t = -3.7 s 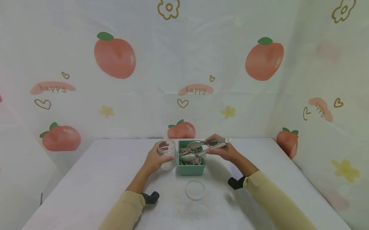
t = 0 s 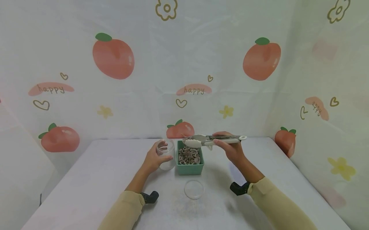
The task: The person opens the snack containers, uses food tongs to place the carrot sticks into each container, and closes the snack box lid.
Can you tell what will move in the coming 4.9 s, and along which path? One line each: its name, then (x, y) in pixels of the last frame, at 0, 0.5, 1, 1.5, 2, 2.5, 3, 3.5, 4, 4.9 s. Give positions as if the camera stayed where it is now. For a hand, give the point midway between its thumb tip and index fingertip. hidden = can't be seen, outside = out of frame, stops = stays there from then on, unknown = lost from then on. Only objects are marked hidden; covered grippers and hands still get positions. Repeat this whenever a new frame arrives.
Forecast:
metal tongs with white tips: (213, 140) (208, 134) (195, 135) (189, 139) (194, 137) (208, 136) (212, 143) (211, 147) (208, 149) (203, 146)
bunch of brownish snack sticks: (186, 139) (177, 133) (165, 134) (161, 140) (166, 165) stops
right hand: (213, 138) (206, 132) (194, 133) (187, 137) (192, 136) (206, 134) (211, 142) (210, 146) (207, 147) (201, 146)

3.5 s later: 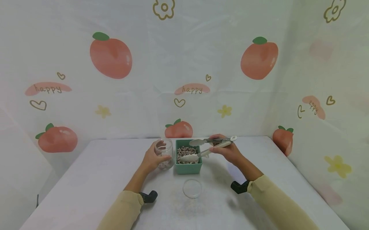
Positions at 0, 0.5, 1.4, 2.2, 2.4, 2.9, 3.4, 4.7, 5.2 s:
metal tongs with white tips: (209, 146) (206, 148) (201, 145) (202, 146) (203, 145) (207, 144) (211, 141) (190, 137) (189, 138)
bunch of brownish snack sticks: hidden hidden hidden hidden (181, 149) (183, 145) (185, 140) (161, 137) hidden
right hand: (209, 145) (205, 147) (199, 145) (200, 147) (200, 146) (204, 144) (208, 140) (188, 136) (187, 137)

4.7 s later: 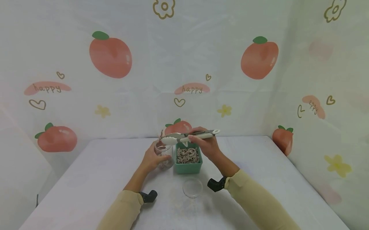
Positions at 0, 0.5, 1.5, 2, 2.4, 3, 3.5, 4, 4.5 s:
metal tongs with white tips: (190, 137) (189, 138) (207, 139) (210, 143) (208, 144) (207, 143) (205, 145) stops
right hand: (188, 136) (188, 137) (205, 138) (208, 142) (206, 143) (205, 142) (203, 143) stops

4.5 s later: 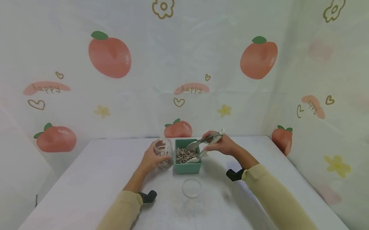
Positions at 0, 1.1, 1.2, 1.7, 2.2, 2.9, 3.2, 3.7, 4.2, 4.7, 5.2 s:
right hand: (203, 145) (205, 150) (205, 151) (204, 152) (204, 153) (205, 153) (206, 150) (207, 145) (204, 147) (204, 148) (206, 145)

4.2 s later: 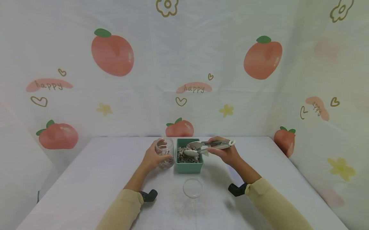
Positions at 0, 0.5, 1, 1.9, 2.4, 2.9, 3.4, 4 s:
metal tongs with white tips: (209, 146) (209, 147) (210, 145) (211, 138) (210, 130) (199, 123) (189, 132) (189, 136)
bunch of brownish snack sticks: hidden hidden (189, 154) (188, 147) (184, 140) (171, 135) (164, 143) (164, 152)
right hand: (207, 147) (206, 148) (208, 145) (208, 139) (208, 129) (196, 123) (186, 132) (186, 135)

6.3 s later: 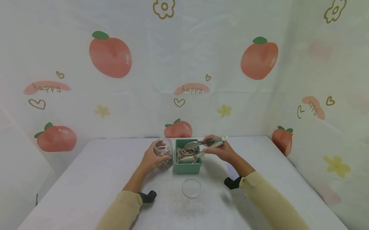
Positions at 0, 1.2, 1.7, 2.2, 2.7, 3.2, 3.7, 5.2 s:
metal tongs with white tips: (203, 147) (203, 147) (204, 147) (206, 146) (206, 146) (207, 145) (210, 143) (195, 130)
bunch of brownish snack sticks: hidden hidden hidden hidden hidden (183, 150) (183, 147) (166, 130)
right hand: (202, 147) (202, 147) (204, 146) (205, 146) (204, 147) (206, 145) (208, 142) (193, 128)

